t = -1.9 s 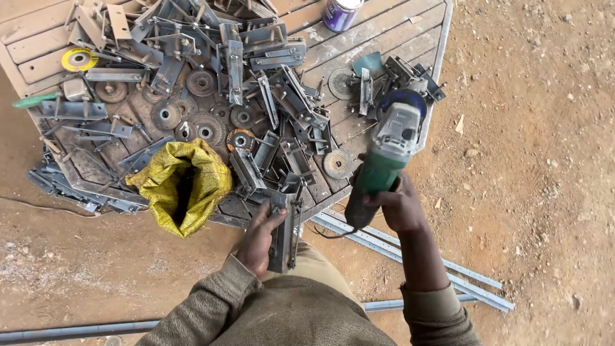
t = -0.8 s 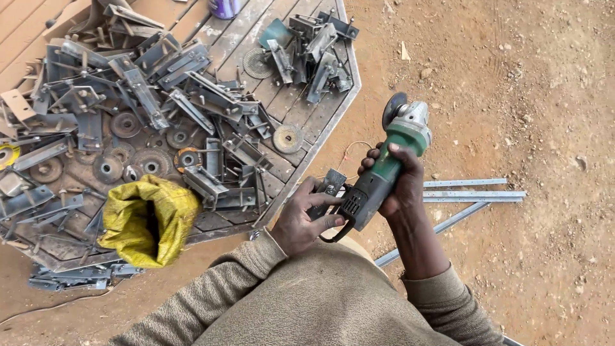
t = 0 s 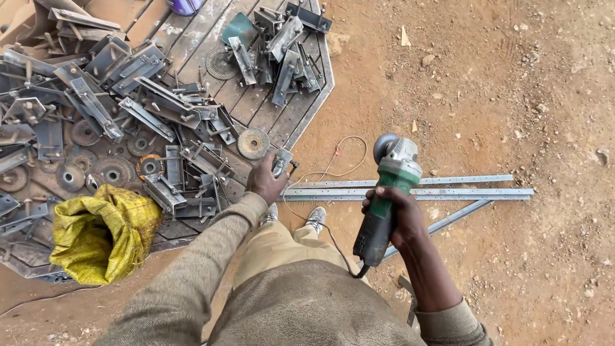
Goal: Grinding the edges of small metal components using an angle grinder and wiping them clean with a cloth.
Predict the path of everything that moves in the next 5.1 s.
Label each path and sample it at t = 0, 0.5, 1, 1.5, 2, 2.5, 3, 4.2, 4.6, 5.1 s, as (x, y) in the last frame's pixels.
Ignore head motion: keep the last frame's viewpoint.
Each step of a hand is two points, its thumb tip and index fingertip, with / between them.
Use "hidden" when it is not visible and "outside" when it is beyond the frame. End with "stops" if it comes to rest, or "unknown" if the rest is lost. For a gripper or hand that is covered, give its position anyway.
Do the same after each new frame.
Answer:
green angle grinder: (388, 197) (350, 225) (316, 209) (300, 197) (294, 191) (295, 192) (296, 189) (294, 190) (297, 195) (303, 209)
metal bracket with bolts: (280, 165) (287, 147) (287, 141) stops
left hand: (286, 177)/(280, 154) (283, 148)/(302, 140) (284, 148)/(286, 131) (280, 149)/(285, 131) (278, 148)/(286, 132) (278, 148)/(287, 133) (279, 148)/(289, 131) (280, 146)/(288, 131) (279, 146)/(288, 131) (278, 145)/(276, 134)
right hand: (375, 193)/(374, 189) (342, 219)/(341, 218) (304, 197)/(311, 201) (290, 187)/(298, 191) (281, 184)/(289, 187) (284, 185)/(291, 187) (282, 184)/(289, 186) (287, 185)/(290, 185) (290, 188)/(290, 189) (294, 204)/(297, 204)

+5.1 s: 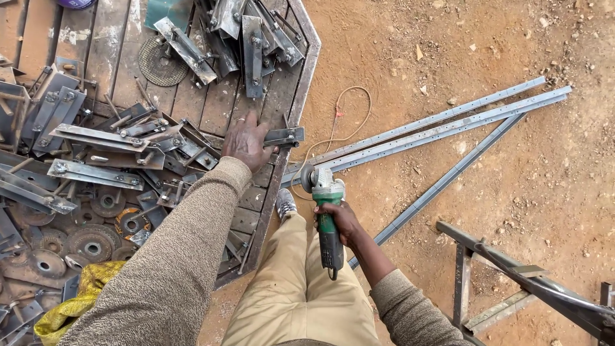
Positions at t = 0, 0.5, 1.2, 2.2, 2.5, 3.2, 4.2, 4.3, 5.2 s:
green angle grinder: (327, 213) (337, 220) (331, 195) (326, 189) (324, 182) (323, 185) (321, 189) (322, 194) (341, 209)
metal bracket with bolts: (282, 137) (253, 130) (267, 122) (265, 122) (265, 119) (265, 120) (263, 119) (264, 118) (277, 125)
left hand: (272, 148)/(266, 136) (281, 132)/(251, 136) (285, 132)/(258, 132) (281, 132)/(256, 133) (281, 132)/(256, 134) (282, 131)/(255, 131) (277, 131)/(253, 131) (280, 129)/(251, 128) (295, 135)/(273, 119)
right hand: (314, 212)/(317, 208) (324, 215)/(327, 213) (315, 193)/(321, 187) (310, 184)/(318, 181) (303, 180)/(314, 176) (303, 183)/(313, 179) (304, 191)/(313, 186) (306, 194)/(315, 190) (327, 207)/(331, 204)

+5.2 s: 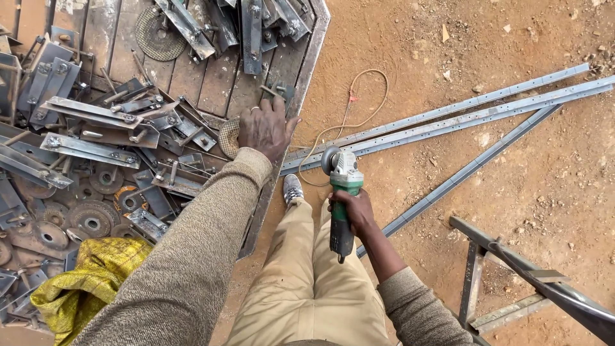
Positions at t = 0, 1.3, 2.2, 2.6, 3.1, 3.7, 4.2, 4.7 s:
green angle grinder: (343, 200) (344, 187) (334, 154) (338, 160) (343, 158) (341, 183) (334, 165) (340, 174)
metal bracket with bolts: (280, 108) (288, 104) (285, 99) (289, 99) (289, 100) (290, 104) (280, 99) (280, 100)
left hand: (298, 119)/(275, 101) (283, 121)/(285, 85) (286, 113)/(284, 79) (283, 112)/(284, 78) (276, 118)/(285, 80) (294, 108)/(273, 84) (280, 89)/(259, 77) (278, 88)/(263, 78)
right hand: (329, 197)/(334, 194) (328, 183)/(333, 180) (318, 162)/(324, 154) (320, 162)/(330, 156) (330, 159)/(334, 153) (320, 183)/(329, 177) (318, 169)/(324, 162) (325, 172)/(332, 168)

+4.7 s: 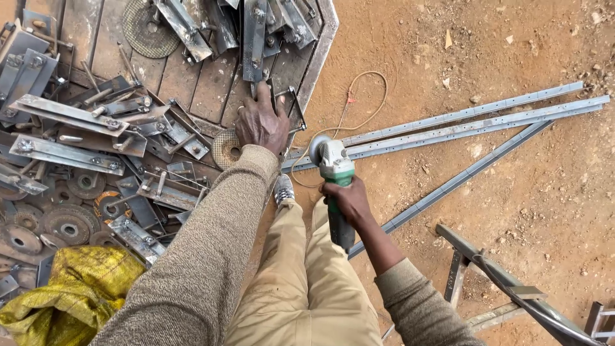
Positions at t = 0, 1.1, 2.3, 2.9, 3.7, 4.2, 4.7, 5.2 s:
green angle grinder: (337, 190) (347, 208) (359, 207) (358, 207) (355, 198) (353, 190) (353, 198) (354, 199)
metal bracket with bolts: (281, 111) (277, 125) (294, 128) (283, 118) (278, 126) (284, 149) (272, 120) (270, 119)
left hand: (279, 99)/(263, 87) (267, 111)/(298, 109) (286, 124)/(288, 113) (287, 126)/(294, 111) (284, 110)/(286, 117) (293, 132)/(301, 137) (273, 132)/(237, 101) (275, 119)/(247, 105)
right hand: (322, 189)/(329, 183) (332, 208)/(339, 202) (345, 204)/(351, 200) (345, 203)/(353, 198) (341, 196)/(348, 192) (337, 189)/(343, 183) (338, 196)/(345, 191) (339, 197)/(345, 192)

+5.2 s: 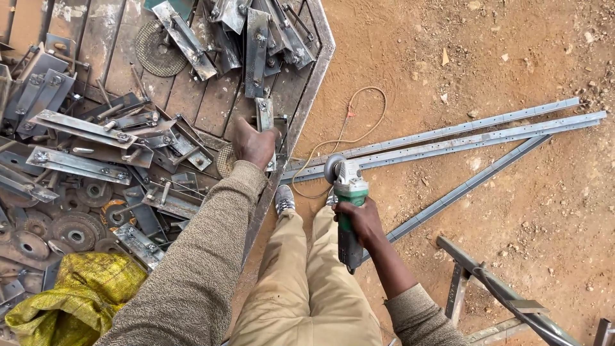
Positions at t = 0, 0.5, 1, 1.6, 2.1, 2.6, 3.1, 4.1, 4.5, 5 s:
green angle grinder: (350, 210) (336, 208) (320, 202) (322, 204) (320, 214) (319, 221) (336, 191) (326, 200) (335, 241) (350, 239)
metal bracket with bolts: (270, 133) (272, 133) (274, 134) (274, 132) (276, 134) (276, 135) (286, 139) (287, 137) (282, 141) (276, 130)
left hand: (275, 133)/(249, 119) (278, 125)/(262, 113) (280, 127)/(258, 108) (283, 125)/(257, 104) (283, 124)/(260, 106) (282, 124)/(260, 107) (291, 135)/(281, 118) (290, 132)/(282, 117) (284, 139)/(276, 121) (279, 133)/(269, 111)
right hand: (335, 208)/(342, 203) (319, 211)/(328, 204) (307, 207)/(319, 198) (306, 211)/(317, 203) (302, 218)/(311, 211) (303, 219)/(309, 215) (322, 191)/(328, 187) (309, 199)/(316, 193) (320, 239)/(326, 232) (332, 236)/(338, 231)

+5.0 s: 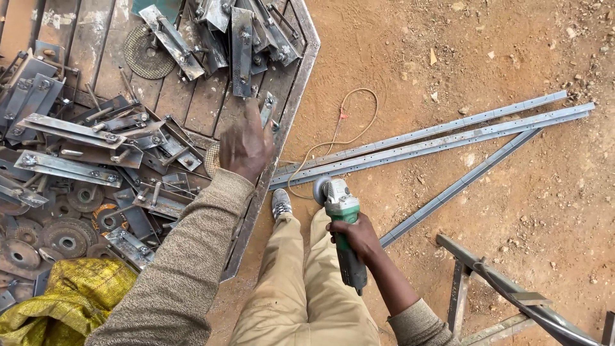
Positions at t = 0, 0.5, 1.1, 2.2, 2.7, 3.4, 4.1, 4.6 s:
green angle grinder: (346, 232) (344, 233) (346, 228) (342, 218) (336, 178) (329, 185) (328, 182) (326, 190)
metal bracket with bolts: (266, 123) (252, 126) (273, 131) (277, 134) (283, 140) (270, 132) (257, 129) (242, 130)
left hand: (269, 126)/(258, 104) (252, 127)/(244, 99) (281, 139)/(250, 111) (277, 136)/(279, 114) (285, 133)/(288, 120) (268, 125)/(278, 112) (255, 129)/(253, 107) (233, 122)/(230, 107)
right hand: (327, 229)/(334, 224) (325, 231)/(332, 225) (329, 224)/(337, 220) (328, 215)/(335, 211) (321, 175)/(327, 171) (311, 184)/(318, 179) (312, 180)/(318, 177) (311, 188)/(317, 184)

